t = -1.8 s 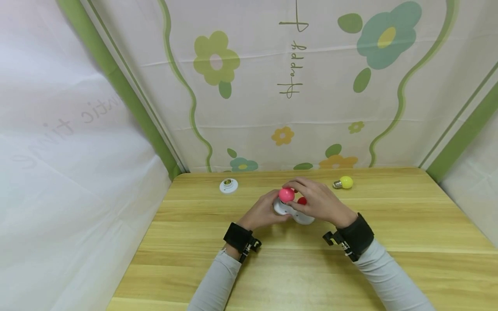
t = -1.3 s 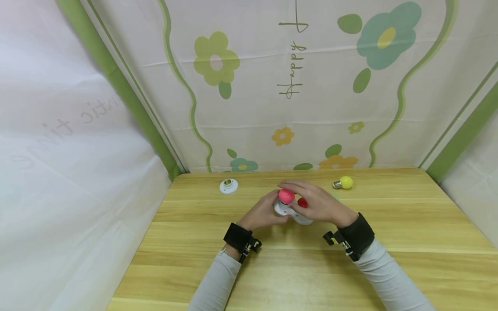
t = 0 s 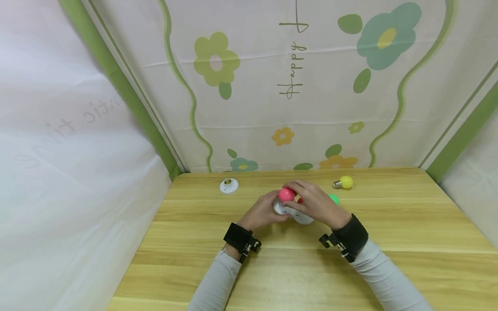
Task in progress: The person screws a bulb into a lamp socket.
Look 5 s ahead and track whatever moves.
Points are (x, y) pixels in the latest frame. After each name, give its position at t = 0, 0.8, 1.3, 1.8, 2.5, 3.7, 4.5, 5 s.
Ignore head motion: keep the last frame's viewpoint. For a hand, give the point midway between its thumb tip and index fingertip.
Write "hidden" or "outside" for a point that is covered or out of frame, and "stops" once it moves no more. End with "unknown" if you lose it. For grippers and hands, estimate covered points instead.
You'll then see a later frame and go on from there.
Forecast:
pink bulb: (286, 196) (284, 194) (282, 195) (279, 197) (278, 202) stops
left hand: (292, 206) (288, 201) (283, 197) (281, 199) (280, 204) (276, 200) (243, 182) (234, 184)
right hand: (284, 199) (281, 198) (282, 198) (284, 197) (288, 195) (300, 189) (329, 181) (339, 179)

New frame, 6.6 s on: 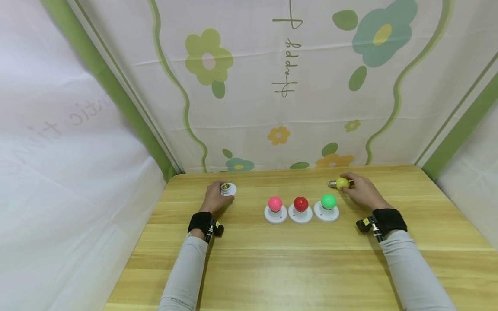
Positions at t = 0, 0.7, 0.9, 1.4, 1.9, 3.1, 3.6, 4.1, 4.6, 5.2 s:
white lamp socket: (228, 189) (238, 188) (241, 187) (248, 188) (251, 189) (270, 194) (279, 197) (286, 202) stops
yellow bulb: (341, 183) (336, 180) (334, 178) (327, 175) (316, 175) (302, 179) (298, 179) (293, 183) (291, 188) (290, 189)
left hand: (229, 191) (239, 189) (243, 189) (251, 189) (255, 190) (276, 196) (286, 200) (295, 202) stops
right hand: (343, 183) (337, 179) (335, 178) (327, 175) (316, 175) (301, 181) (297, 181) (292, 185) (290, 190) (290, 192)

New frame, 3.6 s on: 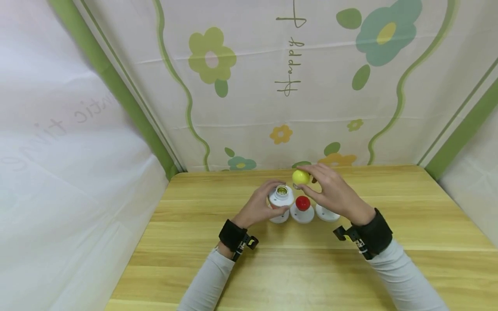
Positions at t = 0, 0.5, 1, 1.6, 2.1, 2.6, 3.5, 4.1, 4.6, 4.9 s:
white lamp socket: (281, 196) (289, 200) (289, 203) (289, 203) (289, 204) (291, 204) stops
yellow bulb: (300, 178) (296, 182) (293, 186) (293, 188) (294, 189) (294, 190) (296, 192) stops
left hand: (288, 199) (297, 201) (299, 202) (299, 203) (298, 203) (299, 203) (301, 205) stops
right hand: (299, 180) (295, 184) (292, 189) (293, 191) (292, 189) (295, 191) stops

